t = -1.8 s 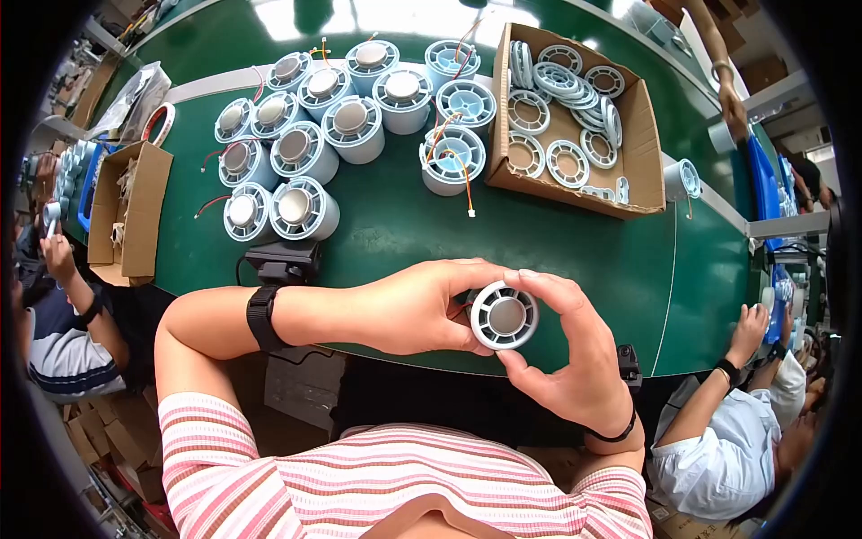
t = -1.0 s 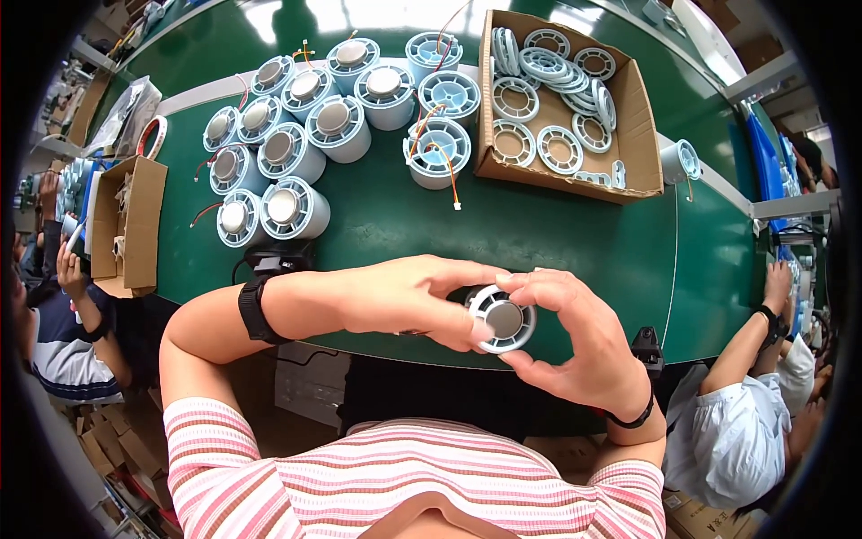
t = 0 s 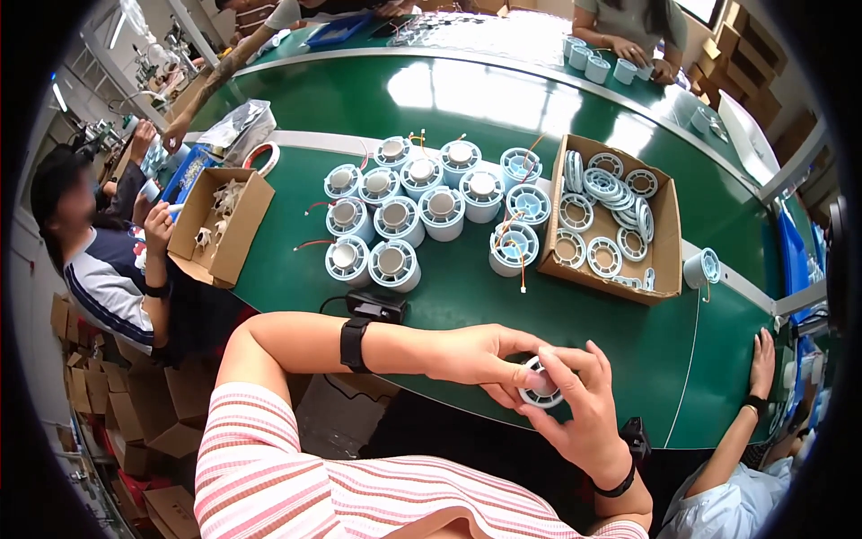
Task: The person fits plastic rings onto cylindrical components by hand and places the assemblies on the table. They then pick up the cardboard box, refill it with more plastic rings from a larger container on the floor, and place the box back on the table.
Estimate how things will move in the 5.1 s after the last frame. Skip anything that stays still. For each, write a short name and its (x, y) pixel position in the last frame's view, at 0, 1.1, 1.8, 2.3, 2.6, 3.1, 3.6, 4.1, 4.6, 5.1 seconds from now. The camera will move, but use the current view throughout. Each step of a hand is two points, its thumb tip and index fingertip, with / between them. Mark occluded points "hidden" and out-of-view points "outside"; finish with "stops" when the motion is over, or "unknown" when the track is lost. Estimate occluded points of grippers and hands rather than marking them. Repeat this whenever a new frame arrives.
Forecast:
light blue wired cylinder: (540, 381) (717, 364) hidden hidden hidden hidden hidden hidden hidden hidden
light blue wired cylinder: (395, 265) (527, 346) (530, 340) (531, 345) (529, 346) (540, 366) (541, 369) (541, 377) (547, 375) (726, 338)
light blue wired cylinder: (349, 260) (349, 260) (349, 260) (349, 260) (349, 260) (349, 260) (349, 260) (349, 260) (349, 260) (388, 281)
light blue spoked plastic ring: (541, 381) (722, 363) hidden hidden hidden hidden hidden hidden hidden hidden
light blue spoked plastic ring: (603, 256) (610, 250) (581, 360) (588, 356) (584, 365) (545, 364) (543, 366) (543, 374) (548, 374) (730, 336)
left hand: (539, 377)/(556, 362) (511, 358)/(547, 321) (521, 374)/(552, 319) (515, 379)/(547, 330) (511, 377)/(548, 327) (520, 387)/(557, 338) (506, 388)/(552, 345) (532, 366)/(551, 348) (529, 384)/(545, 344) (385, 311)/(385, 263)
right hand: (522, 409)/(537, 354) (613, 240)/(608, 231) (601, 385)/(598, 366) (568, 389)/(596, 333) (585, 394)/(593, 346) (532, 391)/(559, 337) (518, 395)/(560, 339) (517, 406)/(557, 348) (531, 400)/(547, 351) (652, 257)/(654, 254)

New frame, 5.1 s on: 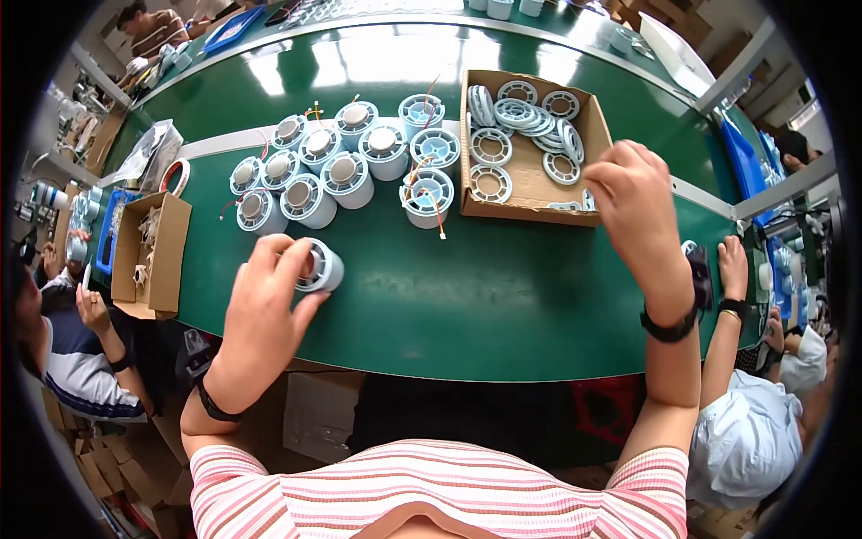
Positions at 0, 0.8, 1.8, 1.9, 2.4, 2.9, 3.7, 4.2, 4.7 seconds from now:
light blue wired cylinder: (315, 265) (475, 307) (492, 322) (492, 323) (494, 329) (495, 333) (502, 334) (688, 261) (688, 261)
light blue wired cylinder: (307, 201) (307, 201) (307, 201) (307, 201) (307, 201) (307, 201) (307, 201) (322, 219) (460, 301)
light blue spoked plastic ring: (562, 167) (538, 292) (491, 315) (491, 315) (493, 323) (495, 327) (502, 332) (692, 260) (692, 260)
light blue spoked plastic ring: (490, 183) (490, 183) (490, 183) (490, 183) (490, 183) (490, 183) (490, 183) (490, 183) (523, 165)
left hand: (321, 297)/(308, 248) (477, 348)/(486, 270) (477, 348)/(509, 293) (476, 348)/(509, 293) (474, 359)/(508, 303) (477, 362)/(511, 307) (488, 338)/(506, 299) (325, 245)/(332, 198) (460, 329)/(483, 271)
right hand: (591, 182)/(592, 178) (557, 316)/(555, 284) (491, 351)/(505, 272) (492, 352)/(504, 272) (495, 359)/(496, 293) (500, 361)/(495, 295) (506, 357)/(492, 305) (594, 213)/(593, 198) (532, 164)/(536, 156)

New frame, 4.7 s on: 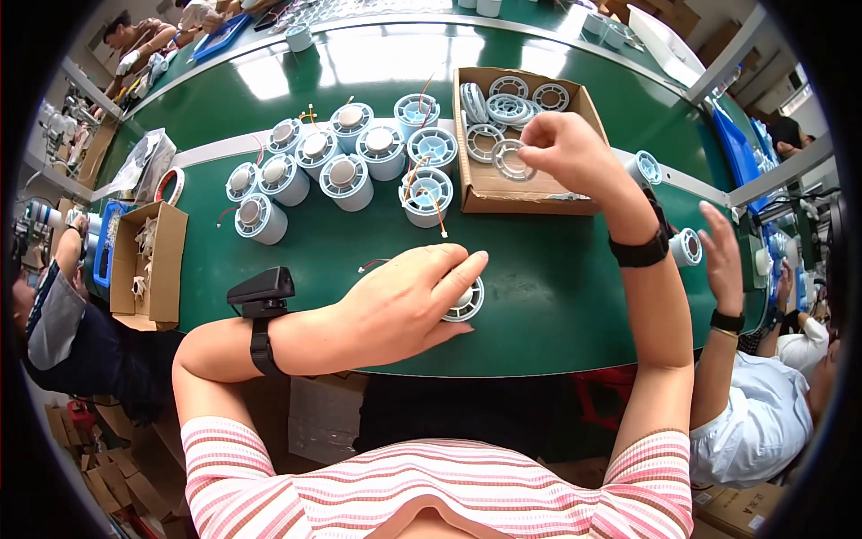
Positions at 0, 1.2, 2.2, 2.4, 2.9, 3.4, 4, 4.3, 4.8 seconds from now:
light blue wired cylinder: (458, 296) (493, 315) (496, 324) (568, 294) (674, 251) (674, 251) hidden hidden hidden
light blue wired cylinder: (346, 182) (346, 182) (346, 182) (346, 182) (398, 236) (466, 308) (488, 308) (493, 311) (497, 325)
light blue spoked plastic ring: (513, 159) (494, 313) (499, 327) (578, 294) (680, 247) hidden hidden hidden hidden
light blue spoked plastic ring: (485, 143) (485, 143) (485, 143) (485, 143) (487, 141) (525, 302) (533, 306) (493, 307) (496, 320)
left hand: (459, 324)/(478, 266) (476, 347)/(504, 284) (486, 327)/(505, 301) (413, 284)/(429, 244) (370, 264)/(394, 212) (451, 341)/(482, 276) (480, 344)/(505, 282) (480, 341)/(509, 282) (484, 355)/(510, 304)
right hand: (522, 157)/(526, 150) (491, 344)/(506, 265) (492, 349)/(484, 296) (561, 319)/(564, 267) (492, 157)/(500, 149) (538, 332)/(537, 313) (523, 337)/(555, 263) (499, 343)/(507, 267) (504, 356)/(504, 294)

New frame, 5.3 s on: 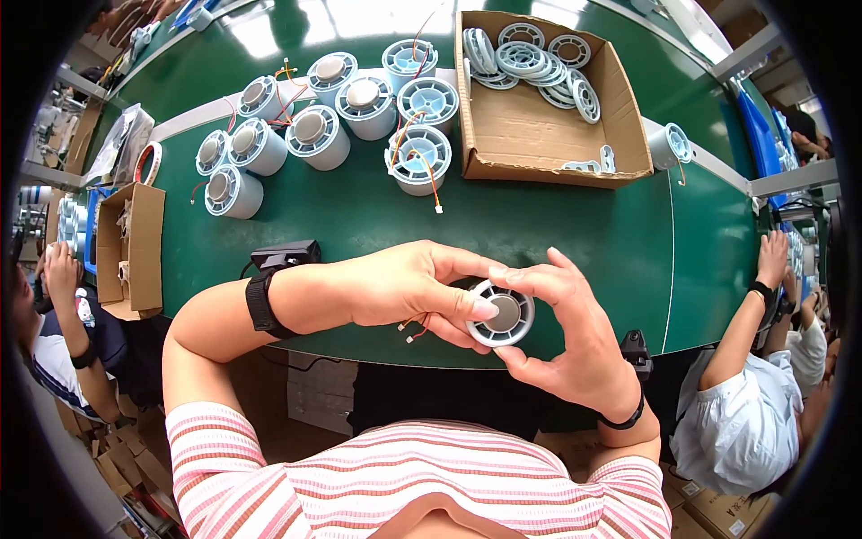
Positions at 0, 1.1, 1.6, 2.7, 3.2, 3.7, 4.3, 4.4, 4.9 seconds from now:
light blue wired cylinder: (500, 313) hidden (738, 248) hidden hidden hidden hidden hidden hidden
light blue wired cylinder: (233, 191) (400, 290) (472, 283) (488, 300) (491, 320) (493, 326) (507, 324) (548, 304) (714, 243)
light blue spoked plastic ring: hidden (605, 105) (531, 288) (509, 305) (493, 320) (494, 325) (509, 324) (556, 304) (719, 244)
left hand: (493, 315)/(512, 285) (390, 308)/(410, 244) (474, 315)/(489, 240) (489, 341)/(506, 267) (478, 358)/(512, 301) (473, 363)/(512, 297) (473, 333)/(502, 280) (402, 268)/(435, 204) (266, 188)/(288, 133)
right hand: (509, 349)/(512, 282) (599, 108)/(608, 103) (535, 326)/(555, 276) (507, 337)/(536, 263) (500, 355)/(487, 290) (499, 361)/(497, 311) (511, 346)/(503, 299) (552, 326)/(553, 276) (555, 84)/(554, 66)

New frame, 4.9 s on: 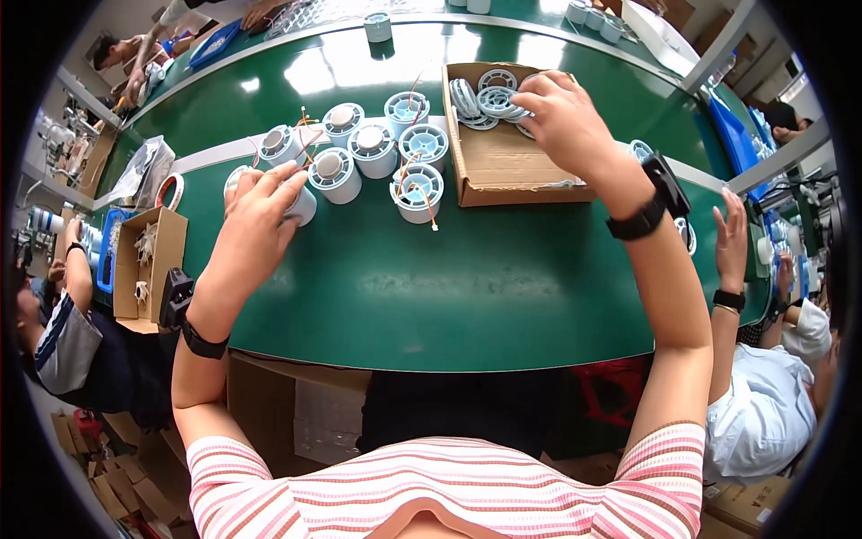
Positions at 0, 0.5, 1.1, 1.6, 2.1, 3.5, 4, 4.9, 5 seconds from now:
light blue wired cylinder: (280, 146) (383, 289) (476, 294) (483, 299) (486, 303) (681, 229) (681, 229) hidden hidden
light blue wired cylinder: (334, 175) (334, 175) (334, 175) (334, 175) (334, 175) (405, 261) (434, 277) (484, 297) (485, 298)
light blue spoked plastic ring: (501, 102) (529, 143) (543, 291) (493, 304) (493, 309) (699, 230) hidden hidden hidden
light blue spoked plastic ring: hidden (495, 110) (495, 110) (495, 110) (495, 110) (504, 108) (530, 262) (483, 294) (484, 294)
left hand: (281, 220)/(301, 172) (383, 314)/(393, 257) (475, 333)/(495, 272) (476, 335)/(501, 278) (481, 335)/(506, 274) (414, 293)/(404, 242) (441, 312)/(449, 246) (481, 333)/(501, 276) (481, 333)/(502, 275)
right hand: (525, 120)/(523, 104) (529, 187)/(540, 167) (527, 322)/(547, 265) (484, 334)/(496, 260) (486, 340)/(500, 274) (523, 122)/(523, 110) (539, 290)/(547, 272) (478, 327)/(501, 264) (478, 328)/(501, 264)

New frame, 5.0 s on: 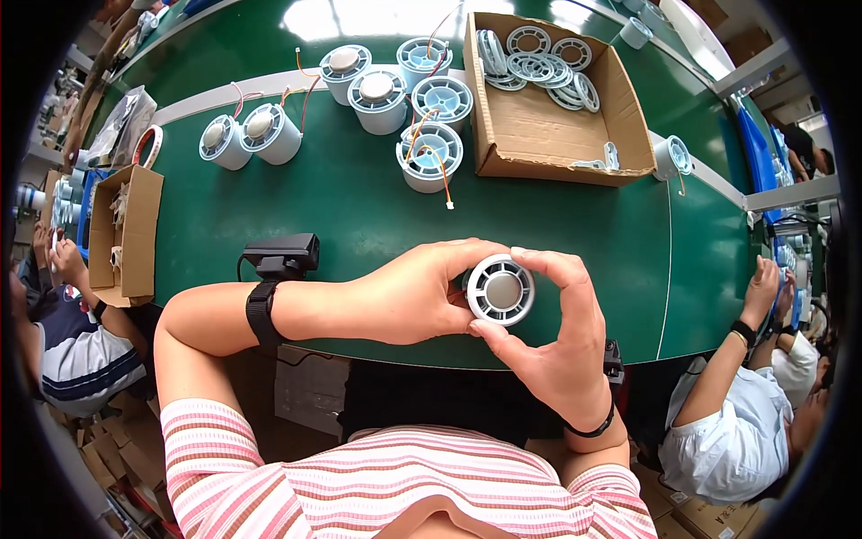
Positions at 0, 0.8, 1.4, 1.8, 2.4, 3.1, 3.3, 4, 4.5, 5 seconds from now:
light blue wired cylinder: (498, 290) (502, 298) (501, 300) (532, 298) (724, 253) (724, 253) hidden hidden hidden hidden
light blue wired cylinder: (271, 133) (271, 133) (271, 133) (271, 133) (391, 238) (470, 288) (474, 285) (488, 289) (494, 293) (495, 295)
light blue spoked plastic ring: (501, 290) (505, 299) (501, 303) (541, 299) (727, 249) hidden hidden hidden hidden hidden
light blue spoked plastic ring: (531, 67) (531, 67) (531, 67) (531, 67) (539, 65) (546, 272) (548, 277) (565, 287) (496, 292) (497, 293)
left hand: (487, 325)/(517, 262) (486, 320)/(516, 275) (499, 298)/(517, 273) (451, 285)/(464, 232) (381, 267)/(405, 208) (458, 330)/(492, 257) (467, 325)/(493, 253) (471, 328)/(508, 261) (471, 321)/(512, 261) (465, 318)/(511, 267)
right hand: (485, 322)/(526, 257) (483, 333)/(527, 288) (478, 336)/(521, 283) (528, 319)/(553, 265) (554, 82)/(552, 71) (555, 284)/(559, 248) (540, 302)/(552, 247) (537, 319)/(568, 257) (477, 324)/(508, 254) (468, 331)/(513, 268)

